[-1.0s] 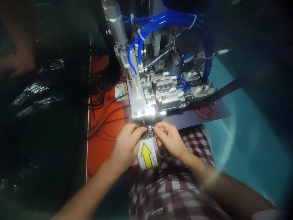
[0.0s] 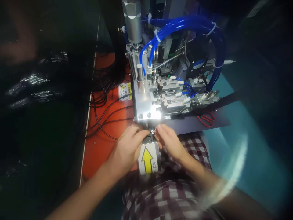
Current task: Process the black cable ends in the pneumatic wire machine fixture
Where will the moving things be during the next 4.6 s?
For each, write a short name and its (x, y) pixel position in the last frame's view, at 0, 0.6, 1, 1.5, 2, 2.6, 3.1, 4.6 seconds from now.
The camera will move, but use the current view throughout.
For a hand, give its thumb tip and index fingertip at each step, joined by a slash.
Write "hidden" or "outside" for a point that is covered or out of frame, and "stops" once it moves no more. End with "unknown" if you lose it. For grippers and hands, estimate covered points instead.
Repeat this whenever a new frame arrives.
black cable with stripped end: (109, 136) (107, 134) (108, 135) (106, 134) (126, 138) (126, 137) (125, 116) hidden
left hand: (141, 137)/(149, 134) (139, 138)/(146, 134) (142, 140)/(150, 133) (137, 140)/(146, 135) (109, 142)/(117, 139) (107, 149)/(118, 138) (109, 125)/(118, 118) (128, 167)/(129, 166)
right hand: (156, 126)/(160, 137) (155, 126)/(159, 134) (156, 126)/(159, 135) (157, 126)/(160, 136) (155, 129)/(159, 135) (178, 146)/(183, 154) (175, 159)/(180, 166) (156, 187)/(156, 171)

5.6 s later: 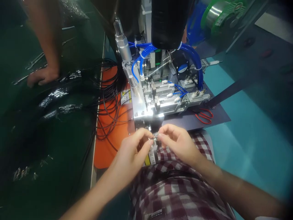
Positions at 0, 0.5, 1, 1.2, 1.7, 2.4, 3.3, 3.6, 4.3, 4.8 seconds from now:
black cable with stripped end: (114, 148) (116, 160) (119, 162) (114, 153) (114, 148) stops
left hand: (154, 143)/(155, 144) (75, 114)/(73, 104) (84, 119)/(84, 112) (155, 153)/(156, 148) (154, 141)/(155, 145) (154, 142)/(151, 142) (151, 138)/(151, 143) (152, 139)/(151, 142) (151, 139)/(150, 143) (149, 139)/(148, 146)
right hand: (157, 136)/(160, 139) (157, 145)/(159, 150) (158, 150)/(160, 154) (158, 141)/(161, 145) (157, 140)/(157, 142) (153, 143)/(157, 148) (158, 138)/(158, 139) (157, 139)/(157, 140) (152, 141)/(156, 142) (152, 141)/(154, 144)

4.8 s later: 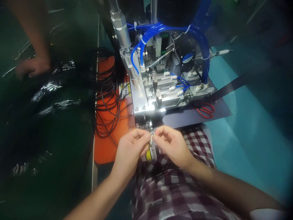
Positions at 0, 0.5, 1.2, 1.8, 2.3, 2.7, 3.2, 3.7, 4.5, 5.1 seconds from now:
black cable with stripped end: (114, 142) (114, 143) (114, 141) (116, 142) (114, 141) (111, 149) (113, 145) (110, 142) (107, 141) (106, 141)
left hand: (151, 134)/(149, 141) (153, 135)/(151, 142) (154, 139)/(151, 144) (157, 144)/(152, 145) (151, 136)/(148, 141) (151, 136)/(152, 137) (152, 129)/(152, 131) (147, 129)/(149, 128) (142, 129)/(148, 125) (142, 130)/(148, 125)
right hand: (153, 137)/(155, 139) (155, 137)/(157, 138) (155, 140)/(158, 142) (154, 139)/(157, 141) (153, 136)/(156, 140) (156, 132)/(157, 139) (157, 127)/(158, 132) (154, 123)/(158, 127) (154, 121)/(156, 125) (153, 122)/(155, 126)

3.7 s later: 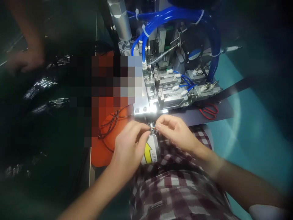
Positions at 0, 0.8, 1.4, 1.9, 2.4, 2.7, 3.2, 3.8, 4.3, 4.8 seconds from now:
black cable with stripped end: (108, 147) (104, 144) stops
left hand: (148, 132)/(149, 131) (142, 131)/(148, 127) (142, 133)/(149, 127) (141, 133)/(148, 127) (139, 137)/(149, 129) (139, 137)/(149, 129) (139, 135)/(149, 127) (140, 136)/(149, 127) (141, 133)/(149, 128) (142, 133)/(149, 128)
right hand: (155, 125)/(159, 130) (155, 123)/(157, 127) (154, 123)/(156, 128) (153, 122)/(156, 127) (153, 123)/(156, 128) (154, 123)/(156, 128) (152, 122)/(157, 127) (153, 124)/(157, 128) (151, 129)/(154, 133) (154, 125)/(156, 129)

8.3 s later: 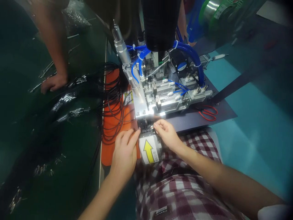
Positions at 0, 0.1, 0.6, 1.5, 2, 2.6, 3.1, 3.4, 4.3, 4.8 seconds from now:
black cable with stripped end: (110, 142) (111, 142) (112, 143) (129, 133) (130, 134) (128, 135) (126, 122) (89, 158) hidden hidden
left hand: (132, 143)/(140, 130) (137, 141)/(145, 129) (139, 141)/(146, 129) (118, 149)/(124, 137) (117, 149)/(125, 136) (115, 149)/(123, 136) (112, 132)/(121, 122) (86, 158)/(92, 155) (137, 152)/(142, 149) (149, 145)/(155, 141)
right hand: (154, 124)/(158, 130) (154, 124)/(158, 130) (154, 123)/(158, 130) (153, 125)/(158, 131) (177, 140)/(177, 143) (180, 158)/(186, 163) (184, 163)/(191, 169) (180, 167)/(187, 172) (152, 167)/(147, 150) (162, 141)/(163, 136)

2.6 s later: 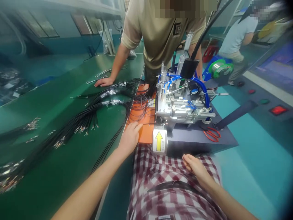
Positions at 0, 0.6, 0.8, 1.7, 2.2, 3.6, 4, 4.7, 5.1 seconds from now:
black cable with stripped end: (146, 124) (148, 115) (121, 128) hidden hidden hidden hidden hidden hidden
left hand: (136, 130)/(143, 124) (138, 118)/(144, 115) (120, 126)/(121, 127) (154, 131)/(157, 131) (163, 131)/(167, 130) (166, 124)/(165, 127) stops
right hand: (182, 154)/(186, 163) (185, 157)/(189, 167) (181, 160)/(186, 169) (163, 142)/(161, 132) (173, 129)/(173, 128) (167, 122)/(168, 127) (168, 124)/(170, 129) (168, 123)/(169, 128) (167, 121)/(168, 127)

